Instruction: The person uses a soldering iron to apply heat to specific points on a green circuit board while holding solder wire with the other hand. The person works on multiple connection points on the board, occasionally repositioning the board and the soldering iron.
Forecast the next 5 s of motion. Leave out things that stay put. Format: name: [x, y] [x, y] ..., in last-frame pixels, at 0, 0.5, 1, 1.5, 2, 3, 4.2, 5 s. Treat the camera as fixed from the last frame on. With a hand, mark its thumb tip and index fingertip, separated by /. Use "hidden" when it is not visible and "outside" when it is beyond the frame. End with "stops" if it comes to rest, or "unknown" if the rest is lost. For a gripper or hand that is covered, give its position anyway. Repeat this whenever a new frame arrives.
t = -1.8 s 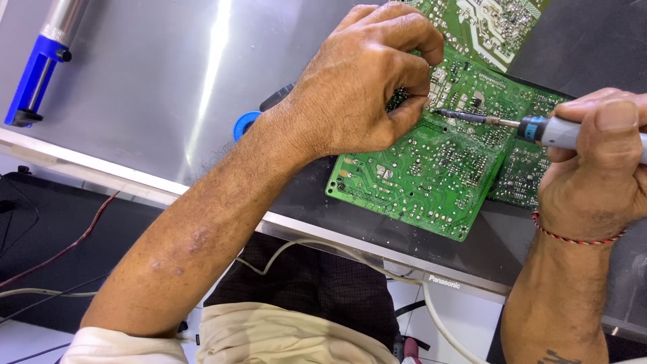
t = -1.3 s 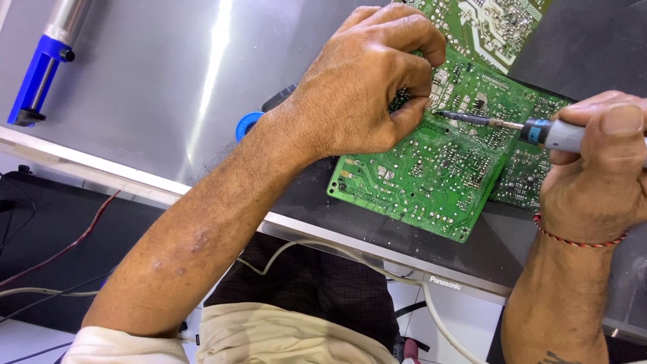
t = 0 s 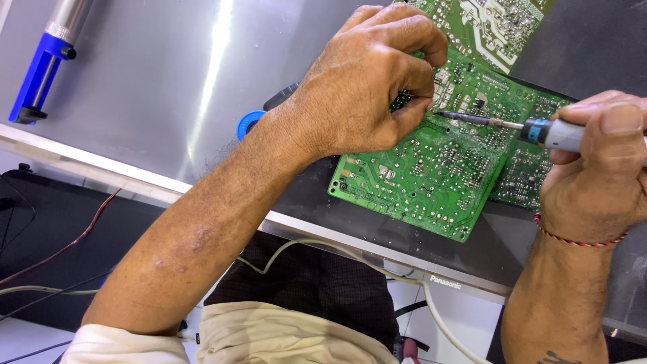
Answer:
right hand: [621, 107]/[570, 125] [622, 108]/[571, 125] [606, 109]/[565, 126] [612, 109]/[567, 125] [615, 107]/[569, 124] [615, 110]/[569, 126] [618, 113]/[595, 132] [608, 110]/[566, 127]

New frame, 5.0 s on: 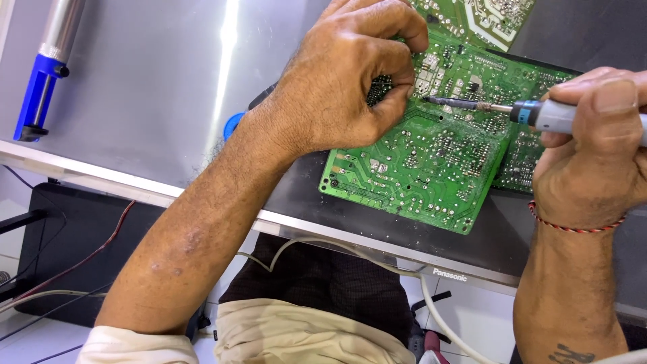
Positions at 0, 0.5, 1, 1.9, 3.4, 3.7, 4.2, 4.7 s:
right hand: [611, 83]/[567, 105] [613, 83]/[565, 102] [615, 84]/[565, 101] [616, 87]/[566, 104] [617, 87]/[574, 107] [603, 95]/[564, 106] [609, 90]/[558, 102] [608, 91]/[557, 103]

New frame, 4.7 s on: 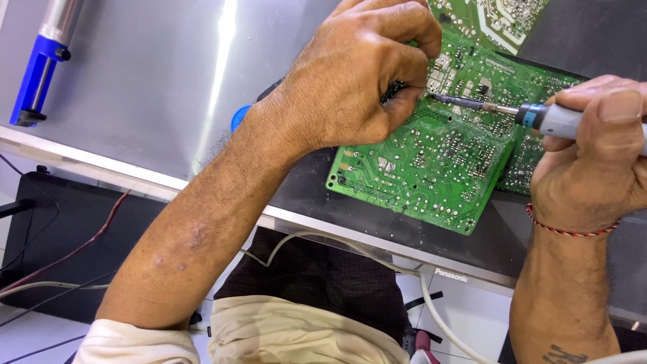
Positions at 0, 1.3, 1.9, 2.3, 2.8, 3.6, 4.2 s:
soldering iron with gray handle: [530, 116] [531, 115] [531, 116] [529, 116] [563, 113] [644, 86] [621, 85]
left hand: [405, 86]/[410, 96] [402, 89]/[406, 98] [404, 89]/[407, 101] [401, 90]/[405, 100] [411, 81]/[414, 92] outside outside
right hand: [622, 97]/[568, 108] [619, 95]/[568, 107] [618, 96]/[565, 108] [621, 95]/[567, 107] outside/[597, 103] outside outside

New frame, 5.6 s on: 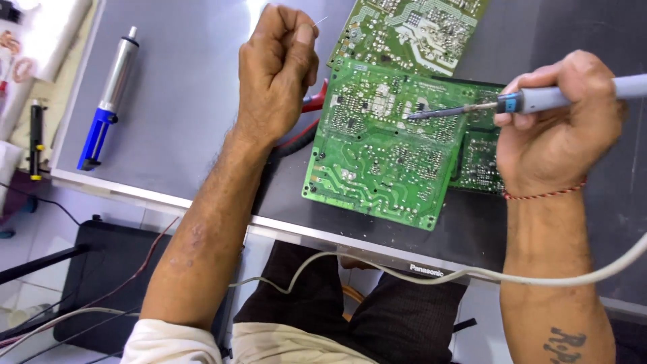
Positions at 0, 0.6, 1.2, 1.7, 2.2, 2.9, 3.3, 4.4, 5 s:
soldering iron with gray handle: [511, 102] [503, 96] [495, 98] [480, 113] [470, 119] [462, 119] stops
thin silver solder wire: [320, 21] [331, 32] [340, 47] [356, 91] [362, 104] stops
left hand: [305, 29]/[309, 45] [315, 44]/[326, 35] [321, 53]/[331, 58] [342, 89]/[347, 96] [353, 95]/[354, 91] [349, 95]/[348, 101] [350, 94]/[348, 102] [357, 101]/[355, 102] [358, 99]/[355, 100]
right hand: [563, 70]/[532, 86] [552, 63]/[524, 79] [546, 66]/[513, 85] [536, 82]/[519, 106] [525, 93]/[509, 110] [513, 97]/[501, 112] stops

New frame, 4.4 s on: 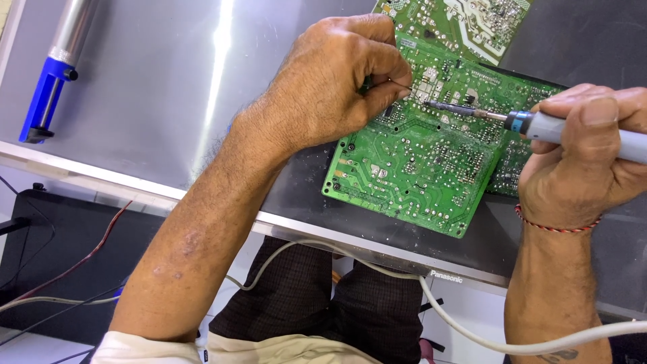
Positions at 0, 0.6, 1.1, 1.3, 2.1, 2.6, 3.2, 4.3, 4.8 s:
left hand: [405, 88]/[403, 89] [407, 86]/[404, 87] [404, 85]/[403, 89] [406, 85]/[403, 89] [406, 87]/[404, 89] [403, 87]/[405, 91] [405, 86]/[405, 89] [394, 83]/[403, 94] [391, 81]/[401, 97]

